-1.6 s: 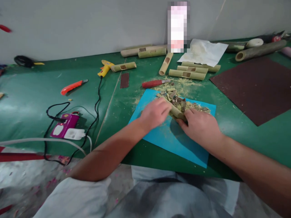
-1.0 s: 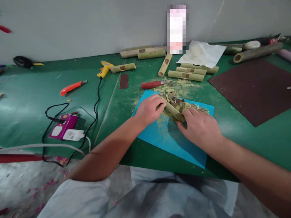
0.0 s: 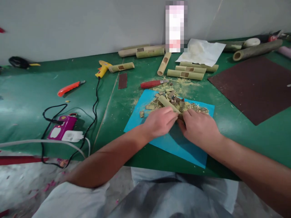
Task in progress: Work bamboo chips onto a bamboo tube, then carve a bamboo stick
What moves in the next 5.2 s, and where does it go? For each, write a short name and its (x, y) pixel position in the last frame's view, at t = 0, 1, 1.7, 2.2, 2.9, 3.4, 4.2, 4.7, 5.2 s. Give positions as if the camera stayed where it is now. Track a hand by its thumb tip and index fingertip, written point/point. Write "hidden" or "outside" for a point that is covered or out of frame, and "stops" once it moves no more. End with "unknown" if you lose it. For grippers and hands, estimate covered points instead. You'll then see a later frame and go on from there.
left hand: (173, 111)/(173, 112) (170, 105)/(169, 107) (169, 106)/(169, 107) (170, 108)/(169, 109) (167, 103)/(166, 105) (172, 109)/(171, 110) (173, 111)/(173, 112) (174, 111)/(173, 112) (173, 109)/(172, 111)

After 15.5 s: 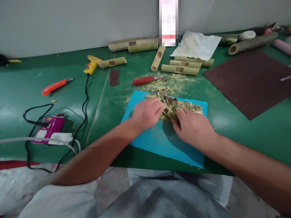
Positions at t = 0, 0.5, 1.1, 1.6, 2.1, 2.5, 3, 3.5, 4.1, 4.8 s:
small folded piece of sandpaper: hidden hidden hidden hidden (156, 110) (146, 94) (157, 36) (147, 94) (147, 108) (146, 111)
left hand: (166, 107)/(164, 110) (166, 107)/(163, 112) (167, 111)/(165, 113) (166, 109)/(165, 112) (163, 105)/(165, 106) (156, 88)/(157, 91) (168, 15)/(162, 40) (158, 90)/(160, 94) (154, 106)/(155, 104) (155, 109)/(157, 109)

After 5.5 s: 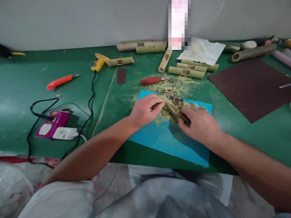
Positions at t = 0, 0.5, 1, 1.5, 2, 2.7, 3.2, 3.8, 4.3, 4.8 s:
small folded piece of sandpaper: (155, 106) (156, 108) (159, 111) (162, 114) (167, 118) hidden hidden hidden hidden hidden
left hand: (164, 103)/(166, 104) (164, 105)/(166, 106) (168, 109)/(169, 109) (168, 112)/(171, 110) (173, 114)/(173, 113) (173, 113)/(171, 114) (171, 113)/(172, 114) (172, 113)/(172, 112) (172, 113)/(171, 114) (171, 114)/(172, 115)

